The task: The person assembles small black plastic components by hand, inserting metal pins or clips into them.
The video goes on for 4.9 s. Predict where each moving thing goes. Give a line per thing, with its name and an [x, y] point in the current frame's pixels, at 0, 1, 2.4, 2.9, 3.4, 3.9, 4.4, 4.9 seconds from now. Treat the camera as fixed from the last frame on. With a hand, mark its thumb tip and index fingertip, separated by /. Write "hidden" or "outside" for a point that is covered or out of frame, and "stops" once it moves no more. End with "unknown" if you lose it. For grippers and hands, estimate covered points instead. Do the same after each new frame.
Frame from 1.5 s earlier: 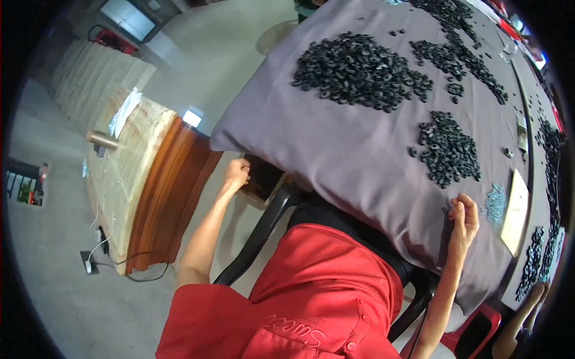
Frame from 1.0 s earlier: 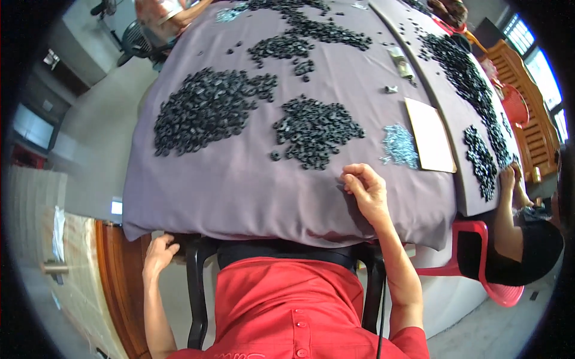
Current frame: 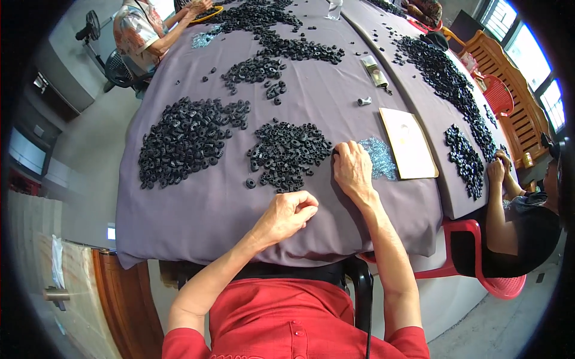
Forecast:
black plastic housing: [335, 152] [319, 193] [310, 192] [306, 191] [301, 194] [300, 196] [299, 195] [301, 199]
small metal spring clip: hidden hidden [325, 187] [315, 201] [304, 200] [300, 202] [301, 200] hidden
left hand: [315, 209]/[314, 210] [313, 190]/[314, 186] [311, 198]/[311, 187] [301, 191]/[303, 183] [295, 190]/[295, 188] [294, 195]/[294, 192] [292, 194]/[293, 191] [295, 198]/[296, 196]
right hand: [338, 156]/[340, 153] [318, 200]/[322, 188] [328, 189]/[328, 185] [320, 200]/[319, 195] [310, 201]/[310, 198] [309, 203]/[307, 198] [308, 201]/[309, 197] [303, 205]/[309, 198]

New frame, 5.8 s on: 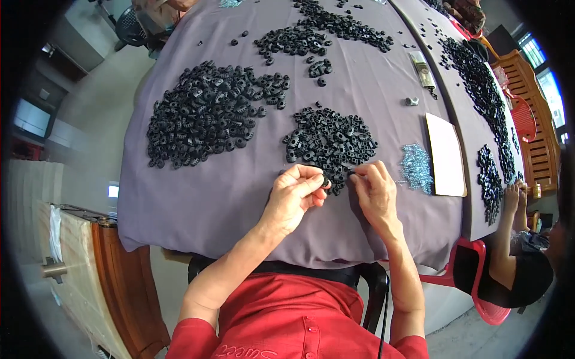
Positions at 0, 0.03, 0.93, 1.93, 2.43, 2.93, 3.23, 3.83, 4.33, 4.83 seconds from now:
black plastic housing: [325, 181] [329, 182] [355, 188] [353, 189] [354, 191] [351, 189] [350, 197] [339, 199] [340, 200] [339, 204]
small black plastic insert: [350, 172] [349, 172] [363, 189] [357, 194] hidden hidden hidden hidden hidden hidden
left hand: [317, 176]/[319, 173] [321, 177]/[323, 174] [349, 185]/[347, 182] [349, 187]/[347, 185] [352, 192]/[348, 188] [347, 187]/[344, 183] [344, 187]/[338, 181] [330, 193]/[328, 181] [330, 198]/[324, 182] [329, 198]/[327, 183]
right hand: [356, 178]/[360, 172] [355, 177]/[359, 172] [366, 191]/[369, 190] [360, 196]/[364, 193] [359, 197]/[365, 196] [354, 198]/[360, 191] [342, 209]/[350, 184] [332, 216]/[332, 190] [335, 217]/[333, 194] [343, 217]/[336, 188]

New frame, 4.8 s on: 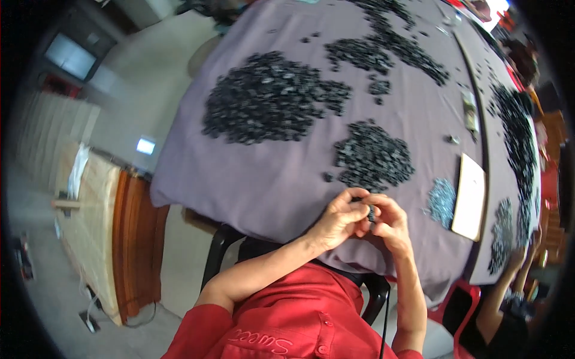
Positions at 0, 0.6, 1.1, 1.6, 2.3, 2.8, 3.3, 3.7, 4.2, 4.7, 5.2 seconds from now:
black plastic housing: [328, 177] [328, 177] [328, 177] [328, 177] [332, 180] [330, 184] [365, 198] [373, 210] [377, 212] [375, 216] [370, 211]
small metal spring clip: hidden hidden hidden hidden hidden hidden hidden [394, 212] [380, 217] hidden hidden
left hand: [364, 206]/[365, 192] [195, 218]/[193, 217] [202, 223]/[196, 216] [325, 185]/[323, 165] [332, 185]/[336, 178] [334, 189]/[337, 179] [365, 203]/[370, 195] [369, 210]/[374, 201] [374, 211]/[377, 204] [371, 214]/[377, 211] [365, 207]/[373, 202]
right hand: [372, 226]/[371, 199] [385, 202]/[376, 193] [368, 206]/[366, 196] [375, 215]/[375, 209] [421, 215]/[425, 212] [405, 216]/[408, 211] [396, 218]/[398, 211] [394, 220]/[397, 213] [384, 222]/[386, 217] [375, 223]/[382, 217] [444, 221]/[459, 211]

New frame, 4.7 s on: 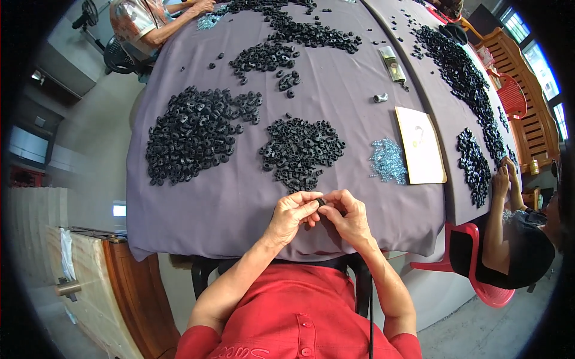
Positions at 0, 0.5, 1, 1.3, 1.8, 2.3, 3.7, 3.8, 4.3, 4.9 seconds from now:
black plastic housing: [320, 202] [311, 200] [311, 198] [313, 197] [337, 194] [336, 190] [335, 191] [335, 191] [334, 192] [333, 195]
small black plastic insert: hidden hidden hidden [320, 173] [343, 191] [342, 193] hidden hidden hidden hidden
left hand: [314, 202]/[321, 196] [305, 198]/[312, 191] [303, 195]/[310, 190] [303, 196]/[311, 190] [330, 192]/[332, 188] [333, 188]/[334, 185] [331, 190]/[330, 183] [331, 189]/[330, 183] [331, 192]/[330, 185] [332, 196]/[330, 190]
right hand: [323, 209]/[328, 200] [387, 181]/[398, 166] [323, 175]/[321, 169] [325, 178]/[324, 170] [348, 191]/[345, 186] [344, 196]/[344, 192] [343, 194]/[342, 200] stops

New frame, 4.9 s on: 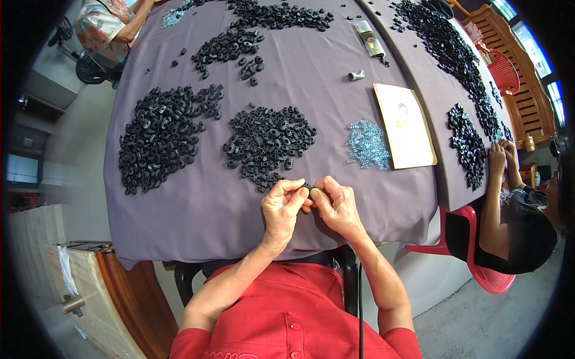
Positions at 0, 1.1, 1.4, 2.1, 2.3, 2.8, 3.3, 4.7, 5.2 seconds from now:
black plastic housing: [307, 188] [307, 185] [305, 186] [308, 191] [310, 194] [314, 190] [310, 201] hidden hidden
left hand: [305, 189]/[304, 182] [302, 184]/[302, 178] [302, 187]/[302, 180] [299, 183]/[295, 171] [302, 186]/[300, 172] [306, 184]/[310, 170] [306, 188]/[311, 187] [309, 155]/[297, 152] [292, 165]/[286, 164]
right hand: [316, 190]/[320, 194] [315, 190]/[317, 195] [313, 190]/[316, 196] [307, 197]/[315, 192] [305, 204]/[307, 182] [308, 200]/[307, 184] [386, 174]/[375, 168] [343, 176]/[345, 172] [342, 176]/[344, 173]

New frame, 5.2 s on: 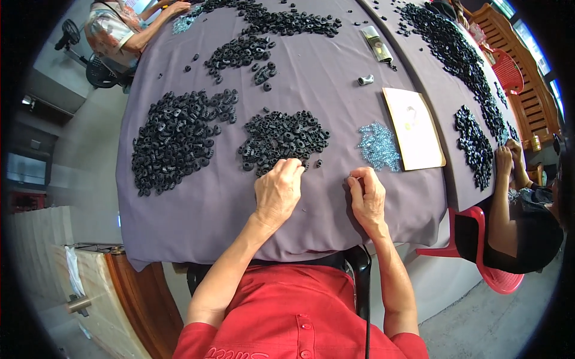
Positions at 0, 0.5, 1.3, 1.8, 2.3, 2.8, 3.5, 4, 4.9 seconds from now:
small black plastic insert: [318, 163] [318, 163] [318, 163] [318, 163] [318, 163] [318, 163] [318, 163] [335, 179] [326, 188]
left hand: [306, 168]/[300, 167] [311, 171]/[303, 166] [320, 192]/[323, 183] [313, 185]/[316, 180] [313, 184]/[315, 181] [316, 188]/[316, 188] [309, 184]/[312, 183] [313, 176]/[315, 177] [315, 179]/[315, 178]
right hand: [353, 179]/[355, 176] [352, 180]/[354, 175] [333, 191]/[332, 185] [329, 198]/[329, 192] [328, 196]/[328, 189] [327, 200]/[328, 192] [327, 168]/[323, 159] [337, 181]/[338, 179] [331, 186]/[331, 186]

